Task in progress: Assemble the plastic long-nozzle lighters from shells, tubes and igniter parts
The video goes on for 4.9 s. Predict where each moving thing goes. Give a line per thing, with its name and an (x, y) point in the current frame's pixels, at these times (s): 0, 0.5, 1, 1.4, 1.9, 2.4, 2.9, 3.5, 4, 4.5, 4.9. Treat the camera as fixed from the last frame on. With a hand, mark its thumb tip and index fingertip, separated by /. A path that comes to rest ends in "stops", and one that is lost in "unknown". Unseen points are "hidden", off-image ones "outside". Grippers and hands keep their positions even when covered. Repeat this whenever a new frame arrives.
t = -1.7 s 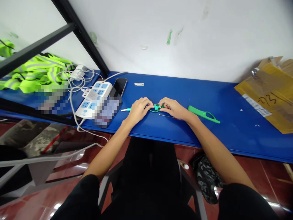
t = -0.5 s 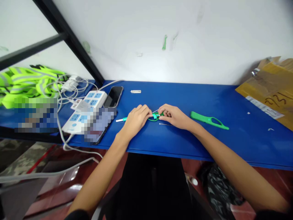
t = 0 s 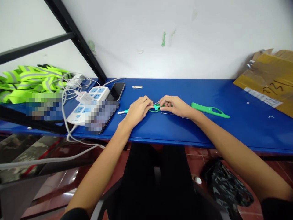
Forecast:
right hand: (159, 109)/(161, 108) (159, 110)/(160, 109) (160, 109)/(161, 109) (160, 110)/(161, 109) (160, 110)/(160, 109) (158, 107)/(160, 107) (158, 106)/(159, 106) (158, 105)/(160, 105) (158, 104)/(161, 102) (157, 105)/(160, 103) (156, 107)/(159, 104)

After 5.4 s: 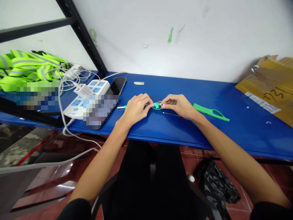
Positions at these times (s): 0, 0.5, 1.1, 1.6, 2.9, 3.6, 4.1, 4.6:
left hand: (153, 103)/(151, 106) (155, 99)/(154, 101) (157, 99)/(155, 101) (157, 100)/(156, 101) (156, 99)/(157, 102) (156, 100)/(155, 102) (154, 108)/(154, 111) (150, 111)/(156, 112)
right hand: (160, 107)/(162, 106) (163, 102)/(165, 103) (163, 105)/(164, 104) (165, 104)/(163, 105) (165, 103)/(164, 105) (166, 104)/(164, 105) (161, 112)/(164, 114) (162, 110)/(162, 115)

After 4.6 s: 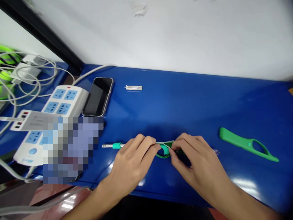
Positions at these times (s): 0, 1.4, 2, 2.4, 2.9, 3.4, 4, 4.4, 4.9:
green long-nozzle lighter assembly: (162, 150) (163, 149) (164, 150) (163, 149) (166, 151) (167, 154) (167, 152) (164, 152) (161, 149)
left hand: (153, 147)/(162, 149) (156, 146)/(156, 152) (158, 146)/(156, 152) (159, 146)/(158, 149) (157, 148)/(158, 147) (170, 160)/(162, 149) (171, 163)/(164, 149) (170, 160)/(164, 148) (146, 151)/(151, 143)
right hand: (172, 149)/(171, 157) (172, 146)/(175, 157) (171, 145)/(172, 153) (172, 144)/(172, 151) (181, 162)/(171, 151) (181, 158)/(170, 149) (180, 158)/(173, 155) (178, 160)/(166, 146) (176, 160)/(165, 146)

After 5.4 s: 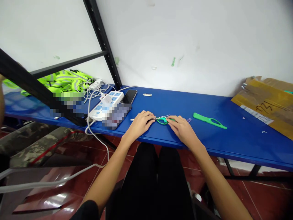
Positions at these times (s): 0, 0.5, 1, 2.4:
right hand: (169, 123)/(163, 120) (162, 122)/(161, 119) (158, 122)/(155, 119) (172, 121)/(166, 116)

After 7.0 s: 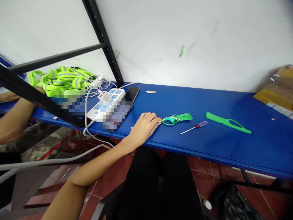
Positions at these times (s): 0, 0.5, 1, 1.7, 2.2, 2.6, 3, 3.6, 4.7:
left hand: (161, 123)/(161, 121) (161, 123)/(161, 122) (160, 122)/(160, 122) (165, 126)/(163, 114) (163, 125)/(164, 117) (163, 122)/(164, 117) (164, 123)/(163, 118) (164, 122)/(162, 120) (156, 117)/(157, 118)

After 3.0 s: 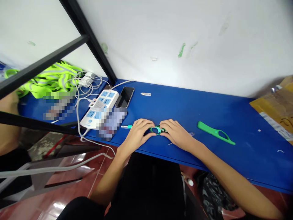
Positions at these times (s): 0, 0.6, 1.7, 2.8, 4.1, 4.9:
small clear lighter fuel tank: (146, 94) (146, 94) (146, 94) (148, 96) (159, 96) (165, 102)
left hand: (157, 133)/(156, 127) (157, 133)/(155, 129) (149, 126)/(151, 126) (150, 97)/(148, 98) (162, 100)/(157, 97) (167, 105)/(170, 101)
right hand: (160, 133)/(158, 129) (159, 133)/(158, 130) (163, 130)/(161, 126) (203, 108)/(204, 98) (185, 101)/(186, 103) (169, 106)/(173, 106)

